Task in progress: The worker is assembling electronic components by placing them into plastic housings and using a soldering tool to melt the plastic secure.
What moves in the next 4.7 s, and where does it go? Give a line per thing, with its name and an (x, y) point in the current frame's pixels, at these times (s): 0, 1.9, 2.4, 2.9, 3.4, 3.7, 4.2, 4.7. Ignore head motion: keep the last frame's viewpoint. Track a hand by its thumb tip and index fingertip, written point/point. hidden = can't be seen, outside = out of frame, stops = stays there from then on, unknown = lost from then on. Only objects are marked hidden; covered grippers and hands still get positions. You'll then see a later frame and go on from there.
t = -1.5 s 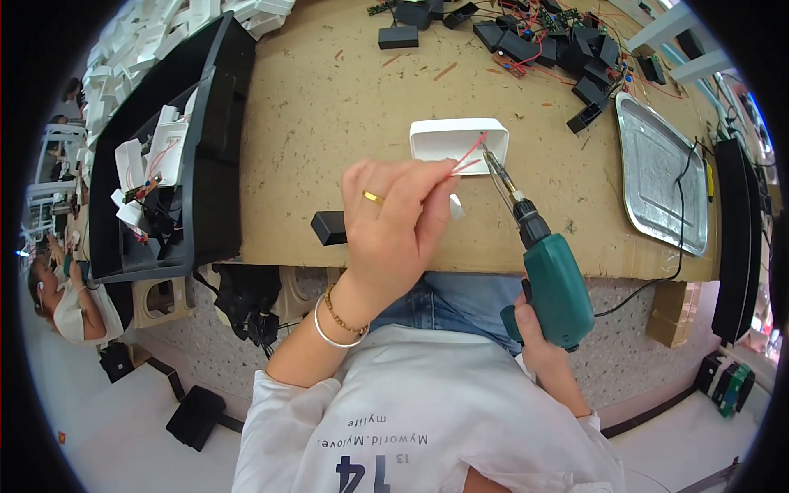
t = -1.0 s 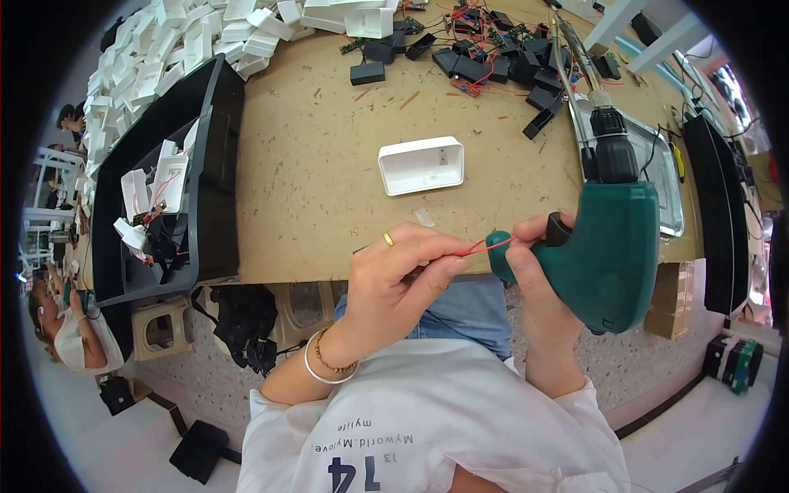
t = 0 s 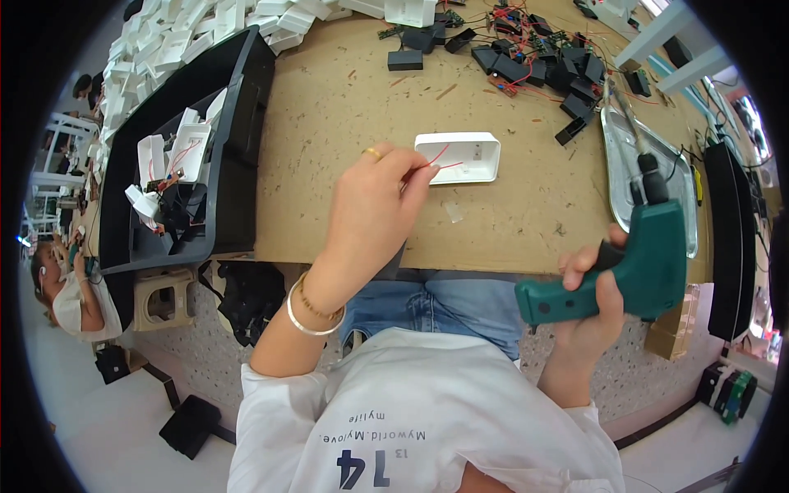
green soldering gun: (650, 253) (552, 262) (556, 272) (557, 277) (558, 274) stops
white plastic housing: (457, 158) (470, 155) (470, 155) (468, 154) (469, 154) (469, 157) (471, 158) (477, 156)
red wire leads: (440, 159) (469, 157) (469, 158) (470, 158) (469, 160) (469, 162) (471, 163) (478, 155)
small black component box: (391, 263) (409, 248) (409, 248) (409, 248) (409, 248) (409, 248) hidden hidden
left hand: (430, 175)/(425, 172) (456, 169)/(450, 165) (458, 169)/(451, 170) (456, 169)/(450, 159) (454, 173)/(448, 168) (456, 175)/(449, 172) (455, 173)/(447, 173) (459, 168)/(455, 167)
right hand: (608, 282)/(610, 231) (519, 293)/(533, 270) (520, 300)/(533, 268) (520, 305)/(535, 270) (519, 303)/(532, 273) (521, 298)/(533, 269) stops

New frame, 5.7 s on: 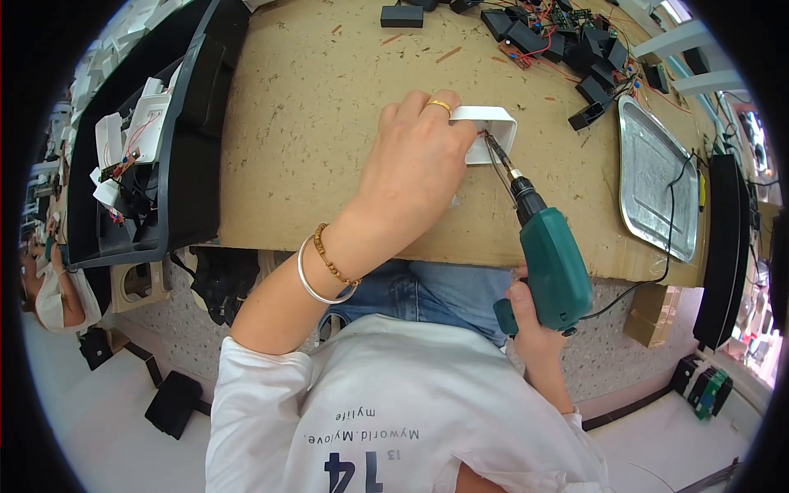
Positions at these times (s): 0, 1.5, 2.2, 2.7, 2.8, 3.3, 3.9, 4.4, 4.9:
green soldering gun: (552, 258) (555, 265) (554, 260) (554, 258) (555, 259) (553, 257) (561, 269) stops

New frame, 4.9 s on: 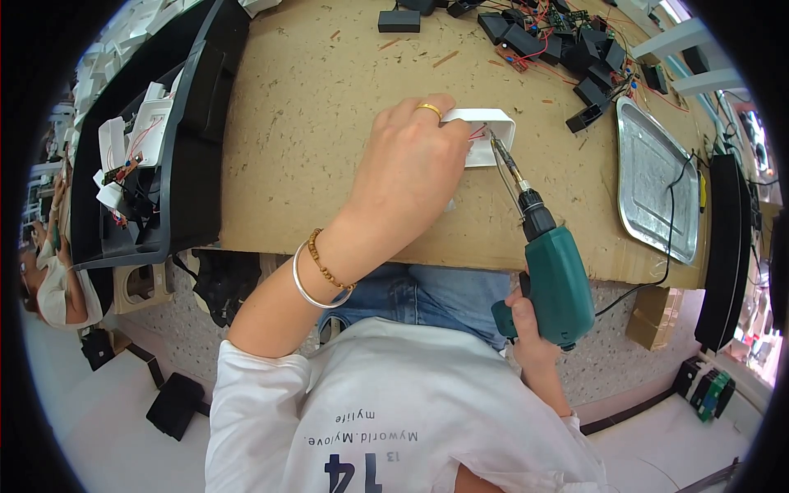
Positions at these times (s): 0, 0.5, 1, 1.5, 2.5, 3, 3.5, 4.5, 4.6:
green soldering gun: (557, 274) (558, 269) (560, 260) (560, 251) (563, 256) (560, 253) (559, 253) (579, 274) (581, 274)
white plastic housing: (477, 136) (491, 134) stops
left hand: (460, 143)/(453, 134) (469, 141)/(465, 135) (470, 138)/(470, 134) (470, 138)/(472, 133) (469, 140)/(472, 134) (469, 139)/(470, 135) (470, 138)/(468, 137) (469, 154)/(472, 129) (469, 158)/(473, 123)
right hand: (514, 301)/(529, 265) (511, 293)/(534, 269) (513, 287)/(535, 264) (514, 280)/(529, 261) (519, 285)/(535, 251) (521, 281)/(534, 253) (517, 281)/(530, 259) (540, 300)/(548, 258) (540, 299)/(548, 258)

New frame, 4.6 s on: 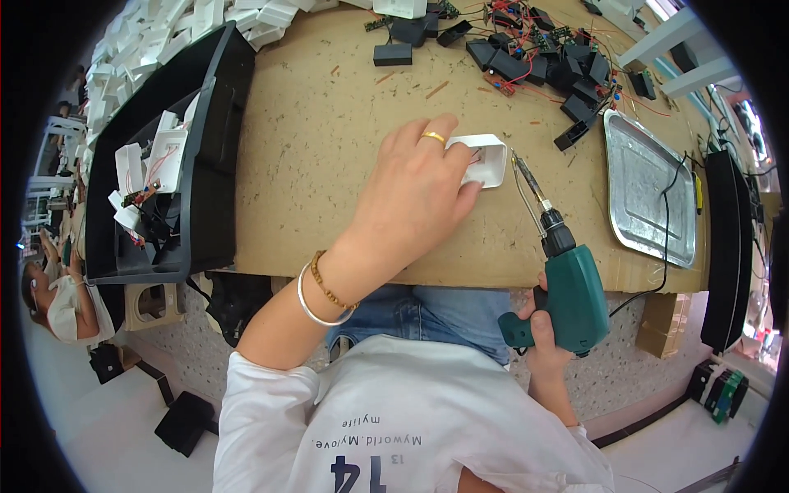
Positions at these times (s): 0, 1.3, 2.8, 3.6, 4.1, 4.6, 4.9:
green soldering gun: (574, 287) (555, 281) (545, 262) (551, 267) stops
white plastic housing: (480, 160) (466, 149) (483, 155) stops
left hand: (461, 184)/(463, 151) (457, 162)/(450, 150) stops
right hand: (535, 314)/(543, 274) (517, 307)/(531, 275) (505, 292)/(532, 261) (511, 294)/(534, 266) stops

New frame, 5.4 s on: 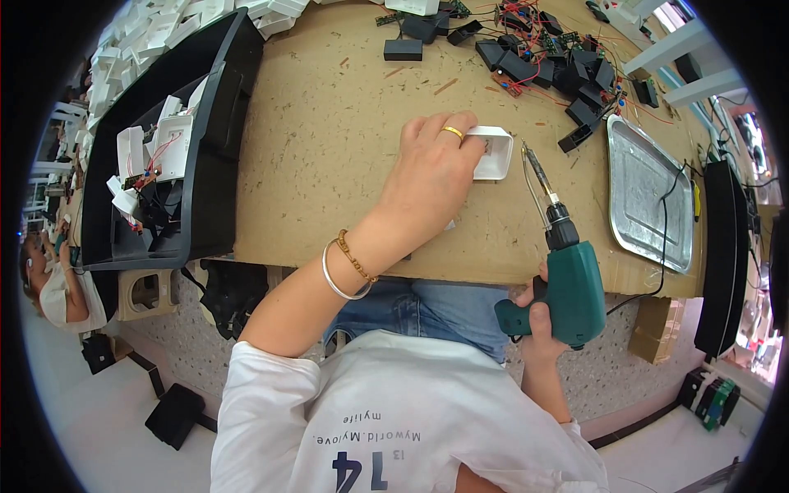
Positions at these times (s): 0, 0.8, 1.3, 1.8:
green soldering gun: (573, 283) (575, 273) (585, 262) (592, 252)
white plastic housing: (489, 153) (464, 152) (121, 131) (142, 154)
red wire leads: (487, 148) (455, 156) (124, 137) (150, 161)
left hand: (466, 161)/(472, 152) (448, 184)/(439, 127) (127, 125)/(88, 123) outside
right hand: (532, 306)/(547, 265) (539, 297)/(549, 260) (556, 282)/(557, 251) (573, 273)/(565, 240)

